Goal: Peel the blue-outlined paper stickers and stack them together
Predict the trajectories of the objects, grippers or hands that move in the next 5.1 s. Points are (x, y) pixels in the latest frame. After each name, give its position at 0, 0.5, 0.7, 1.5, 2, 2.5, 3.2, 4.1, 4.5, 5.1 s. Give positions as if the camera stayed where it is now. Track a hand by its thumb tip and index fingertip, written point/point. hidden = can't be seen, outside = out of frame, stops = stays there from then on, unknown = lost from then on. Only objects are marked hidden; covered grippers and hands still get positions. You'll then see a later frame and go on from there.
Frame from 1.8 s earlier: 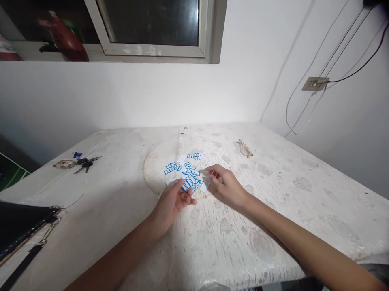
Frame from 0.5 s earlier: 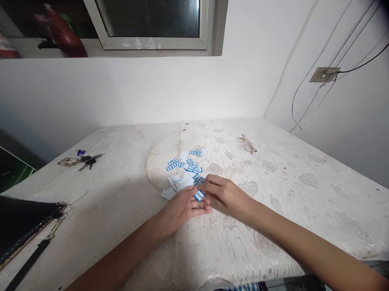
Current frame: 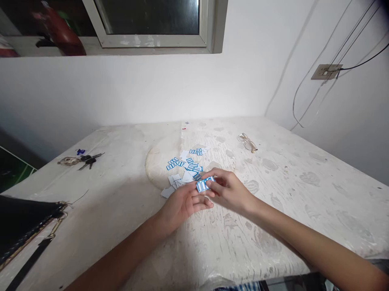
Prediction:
stack of blue-outlined stickers: (204, 185) (204, 185) (203, 187) (185, 176) (192, 181) (195, 180) (202, 187) (179, 169) stops
left hand: (201, 182)/(208, 184) (204, 188)/(208, 188) (200, 184)/(204, 188) (183, 176)/(183, 178) (188, 178)/(190, 183) (190, 180)/(192, 183) (199, 184)/(204, 187) (186, 174)/(181, 176) stops
right hand: (207, 182)/(200, 182) (206, 181)/(198, 182) (206, 184)/(198, 185) (206, 194)/(202, 189) (208, 191)/(206, 187) (216, 170)/(211, 172) (208, 183)/(203, 183) (203, 188)/(195, 178) (202, 197)/(196, 187) (199, 197)/(193, 193)

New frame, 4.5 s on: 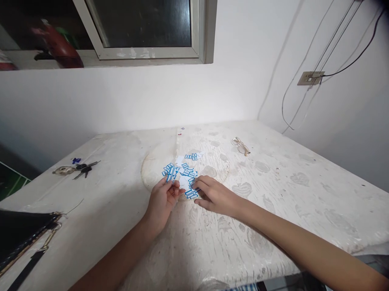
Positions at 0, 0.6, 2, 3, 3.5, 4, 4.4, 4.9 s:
stack of blue-outlined stickers: (173, 174) (174, 175) (194, 186) (198, 192) (202, 193) (206, 204) (207, 208) (204, 206)
left hand: (178, 181)/(173, 182) (179, 181)/(174, 181) (195, 188)/(194, 187) (197, 193)/(202, 195) (199, 195)/(206, 197) (204, 207)/(211, 210) (204, 209)/(212, 216) (204, 204)/(210, 209)
right hand: (196, 202)/(191, 192) (194, 202)/(188, 198) (201, 181)/(204, 182) (203, 185)/(196, 191) (206, 190)/(202, 199) (204, 193)/(208, 203) (203, 196)/(208, 207) (203, 194)/(196, 198)

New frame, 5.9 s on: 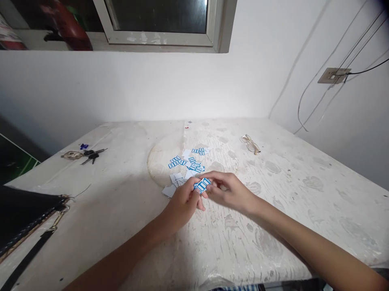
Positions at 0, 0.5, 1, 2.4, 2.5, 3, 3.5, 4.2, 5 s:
stack of blue-outlined stickers: (203, 185) (203, 183) (200, 184) (212, 190) (213, 191) (208, 190) (213, 192) (216, 195) (215, 195)
left hand: (200, 191)/(206, 190) (195, 185)/(196, 188) (195, 184)/(195, 187) (210, 190)/(213, 198) (211, 192)/(215, 197) (210, 191)/(213, 197) (210, 195)/(208, 193) (205, 200)/(211, 195) (207, 199)/(209, 196)
right hand: (208, 188)/(198, 181) (206, 181)/(198, 180) (207, 181)/(194, 178) (211, 181)/(210, 192) (211, 181)/(211, 193) (210, 184)/(205, 183) (217, 186)/(211, 182) (220, 190)/(216, 186) (217, 193)/(213, 191)

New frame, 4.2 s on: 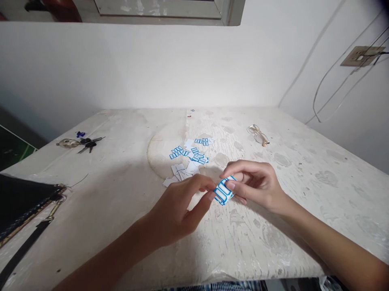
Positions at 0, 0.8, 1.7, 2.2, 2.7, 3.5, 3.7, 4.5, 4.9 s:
stack of blue-outlined stickers: (224, 191) (222, 190) (217, 177) (218, 178) (218, 179) (217, 181) (214, 183) (214, 187) (217, 185)
left hand: (210, 195)/(217, 190) (212, 194)/(214, 191) (207, 187)/(207, 188) (206, 188)/(210, 187) (205, 189)/(209, 188) (207, 187)/(206, 188) (204, 187)/(205, 192) (196, 178)/(196, 183) (201, 180)/(201, 188)
right hand: (228, 185)/(224, 180) (225, 187)/(220, 186) (212, 187)/(216, 186) (214, 186)/(219, 188) (214, 191)/(219, 189) (212, 191)/(216, 193) (211, 196)/(214, 196) (211, 199)/(214, 198) (214, 193)/(219, 195)

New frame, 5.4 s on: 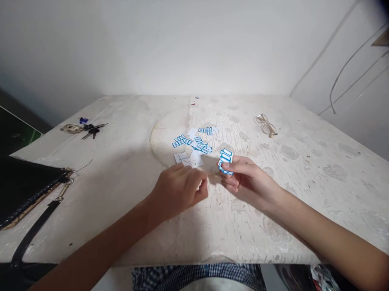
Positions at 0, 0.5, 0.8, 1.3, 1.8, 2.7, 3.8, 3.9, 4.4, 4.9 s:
stack of blue-outlined stickers: (226, 162) (230, 160) (230, 161) (227, 164) (225, 166) (221, 168) (226, 157) (229, 152) (220, 162) (213, 175)
left hand: (202, 184)/(200, 191) (177, 227)/(179, 227) (172, 234)/(178, 230) (174, 222)/(178, 226) (171, 221)/(175, 223) (179, 236)/(178, 225) (226, 171)/(220, 171) (232, 166)/(228, 167) (214, 165)/(212, 175) (210, 178)/(208, 182)
right hand: (222, 168)/(228, 171) (226, 167)/(228, 167) (225, 169)/(230, 172) (222, 171)/(229, 174) (220, 173)/(226, 176) (216, 176)/(224, 180) (223, 163)/(221, 153) (226, 157)/(222, 141) (217, 159)/(214, 157) (215, 178)/(211, 177)

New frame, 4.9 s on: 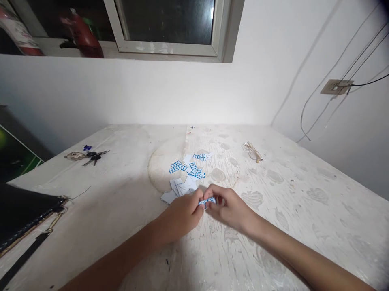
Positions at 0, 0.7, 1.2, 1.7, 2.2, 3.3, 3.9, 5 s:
stack of blue-outlined stickers: (208, 201) (212, 210) (214, 215) (211, 213) (209, 208) (207, 205) (205, 210) (207, 217)
small bunch of blue-outlined stickers: (196, 172) (196, 172) (193, 170) (204, 169) (214, 188) (213, 200) (208, 205) (207, 215)
left hand: (205, 204)/(204, 208) (198, 220)/(205, 220) (194, 225)/(204, 219) (196, 219)/(202, 219) (204, 209)/(203, 214) (202, 208)/(199, 213) (203, 214)/(200, 216) (205, 233)/(202, 223)
right hand: (210, 204)/(206, 203) (212, 211)/(211, 202) (196, 177)/(191, 168) (207, 167)/(206, 166) (215, 185)/(216, 181) (217, 204)/(211, 198) (214, 205)/(212, 211) (214, 213)/(212, 226)

